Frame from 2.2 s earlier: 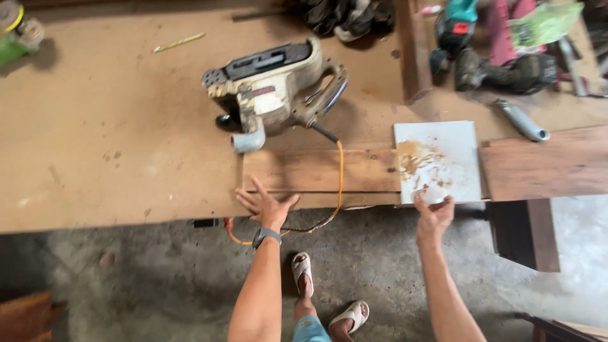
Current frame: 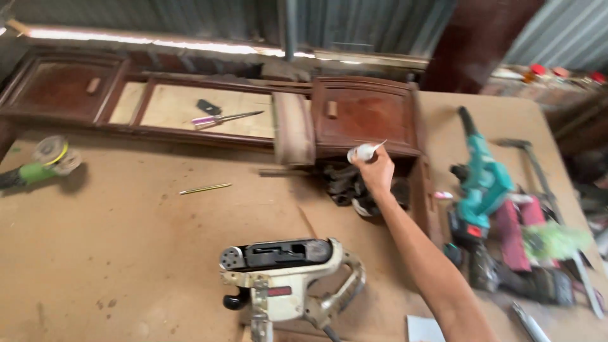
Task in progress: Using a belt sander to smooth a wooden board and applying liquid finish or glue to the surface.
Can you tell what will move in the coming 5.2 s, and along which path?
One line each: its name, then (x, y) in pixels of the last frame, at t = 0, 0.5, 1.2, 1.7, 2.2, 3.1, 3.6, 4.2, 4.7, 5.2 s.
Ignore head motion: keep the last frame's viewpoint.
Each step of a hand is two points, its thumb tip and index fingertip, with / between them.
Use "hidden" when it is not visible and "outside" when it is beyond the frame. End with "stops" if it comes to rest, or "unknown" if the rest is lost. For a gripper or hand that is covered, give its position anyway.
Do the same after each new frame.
small white glue bottle: (364, 152) (272, 120) (260, 123) hidden hidden (266, 139) hidden hidden hidden hidden
off-white corded belt sander: (288, 283) (288, 283) (288, 283) (288, 283) (288, 283) (288, 283) (300, 263) outside outside outside
right hand: (352, 160)/(366, 148) (261, 126)/(269, 114) (251, 135)/(253, 115) (438, 305)/(439, 295) outside outside/(394, 316) (356, 300)/(333, 279) outside outside outside

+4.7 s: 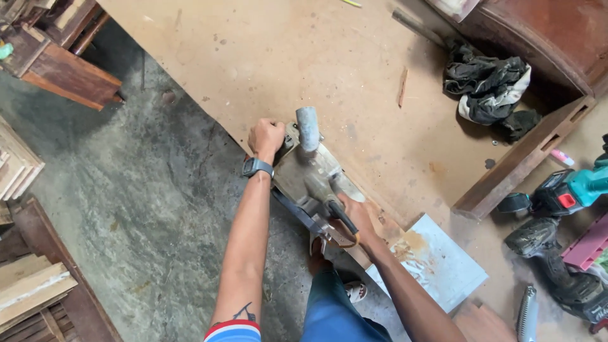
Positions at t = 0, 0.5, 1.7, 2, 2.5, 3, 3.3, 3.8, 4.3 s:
off-white corded belt sander: (313, 181) (288, 152) (278, 156) (284, 142) (315, 136) (280, 163) (280, 166) (318, 149) (308, 166)
left hand: (279, 126)/(281, 130) (250, 103)/(253, 111) (249, 112)/(248, 121) (255, 100)/(259, 104) (297, 81)/(293, 86) (243, 115)/(246, 118) (238, 121)/(243, 129) (288, 103)/(287, 103) (276, 114)/(274, 114)
right hand: (327, 221)/(334, 209) (300, 193)/(307, 184) (307, 198)/(307, 194) (314, 180)/(316, 182) (342, 185)/(352, 179) (307, 197)/(299, 190) (305, 199)/(297, 195) (340, 202)/(345, 192) (326, 212)/(329, 197)

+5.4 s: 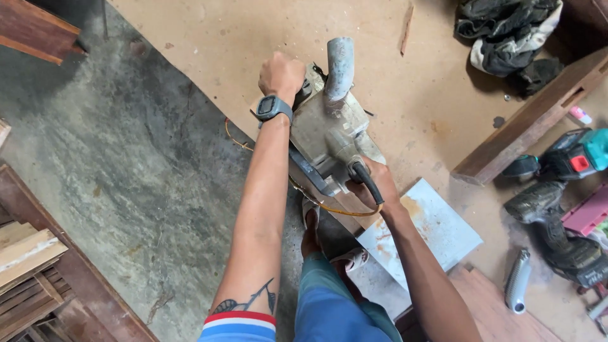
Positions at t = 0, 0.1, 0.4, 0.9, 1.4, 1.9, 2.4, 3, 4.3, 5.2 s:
off-white corded belt sander: (329, 133) (329, 140) (341, 171) (369, 218) (365, 195) (344, 143) (370, 202) (322, 204) (333, 189) (372, 186)
left hand: (289, 70)/(294, 78) (292, 76)/(297, 87) (307, 110)/(309, 112) (339, 152)/(341, 156) (329, 129)/(328, 132) (298, 85)/(305, 90) (342, 135)/(340, 137) (286, 140)/(290, 150) (311, 119)/(297, 119) (340, 117)/(336, 118)
right hand: (353, 184)/(359, 177) (352, 189)/(354, 186) (360, 222)/(366, 214) (384, 265)/(392, 259) (380, 245)/(389, 237) (371, 198)/(378, 192) (384, 253)/(390, 246) (342, 242)/(338, 233) (343, 233)/(346, 223) (381, 240)/(389, 232)

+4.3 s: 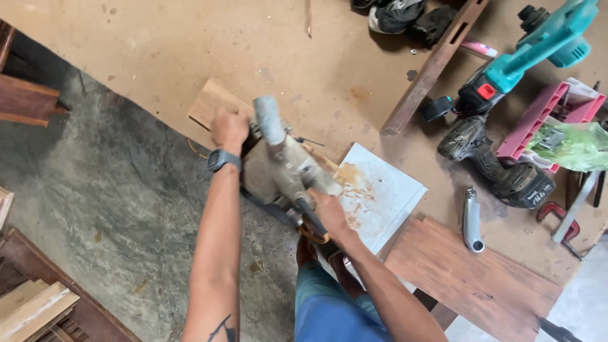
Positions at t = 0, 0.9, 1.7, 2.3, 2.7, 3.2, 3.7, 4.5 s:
off-white corded belt sander: (281, 171) (311, 157) (269, 137) (237, 102) (310, 148) (320, 153) (230, 100) (307, 166)
left hand: (241, 109)/(233, 113) (266, 101)/(267, 105) (218, 88)/(220, 96) (194, 61)/(198, 67) (253, 98)/(260, 106) (263, 101)/(269, 110) (176, 50)/(178, 64) (251, 114)/(259, 122)
right hand: (303, 212)/(304, 202) (331, 206)/(336, 197) (298, 183)/(301, 171) (271, 139)/(275, 127) (344, 193)/(350, 184) (350, 198)/(358, 188) (261, 134)/(261, 126) (335, 207)/(337, 196)

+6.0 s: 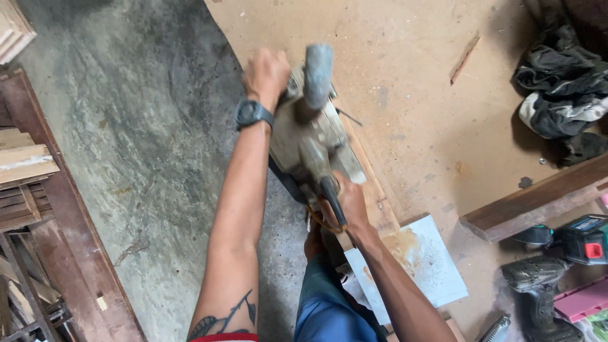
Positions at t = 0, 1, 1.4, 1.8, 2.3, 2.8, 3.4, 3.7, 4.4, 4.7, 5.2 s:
off-white corded belt sander: (312, 143) (307, 99) (333, 78) (318, 87) (277, 112) (322, 89) (303, 108) (301, 135) (359, 216) (332, 138) (350, 121)
left hand: (277, 53)/(280, 72) (271, 19)/(271, 39) outside/(300, 2) (286, 6)/(286, 16) (240, 27)/(241, 41) (289, 8)/(293, 25) (273, 21)/(272, 37) (267, 50)/(268, 62) (336, 131)/(337, 156) (304, 58)/(304, 71) (322, 35)/(324, 57)
right hand: (319, 189)/(318, 184) (321, 150)/(322, 151) (340, 140)/(351, 134) (325, 145)/(332, 136) (289, 164)/(293, 153) (332, 137)/(333, 140) (312, 149)/(312, 146) (310, 184)/(315, 174) (362, 266)/(368, 263) (337, 194)/(339, 186) (363, 186)/(371, 179)

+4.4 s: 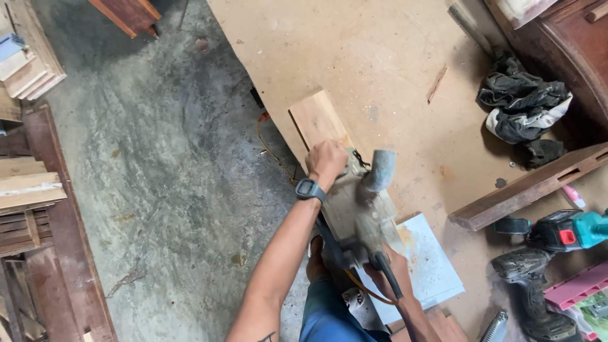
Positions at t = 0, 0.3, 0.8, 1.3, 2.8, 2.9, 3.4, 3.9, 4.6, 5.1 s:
off-white corded belt sander: (359, 214) (333, 147) (348, 132) (395, 225) (401, 216) (393, 216) (335, 228) (359, 230) (358, 148) (358, 138)
left hand: (336, 141)/(337, 161) (309, 83)/(308, 95) (323, 67)/(325, 83) (378, 156)/(374, 167) (390, 145)/(387, 151) (387, 148)/(381, 153) (320, 159)/(317, 166) (341, 159)/(339, 164) (353, 90)/(342, 85) (346, 105)/(338, 91)
right hand: (363, 262)/(369, 259) (339, 194)/(340, 186) (361, 186)/(368, 179) (396, 283)/(407, 277) (392, 271)/(407, 269) (385, 273)/(399, 270) (337, 276)/(343, 266) (360, 281)/(369, 267) (365, 202)/(370, 198) (363, 190)/(368, 184)

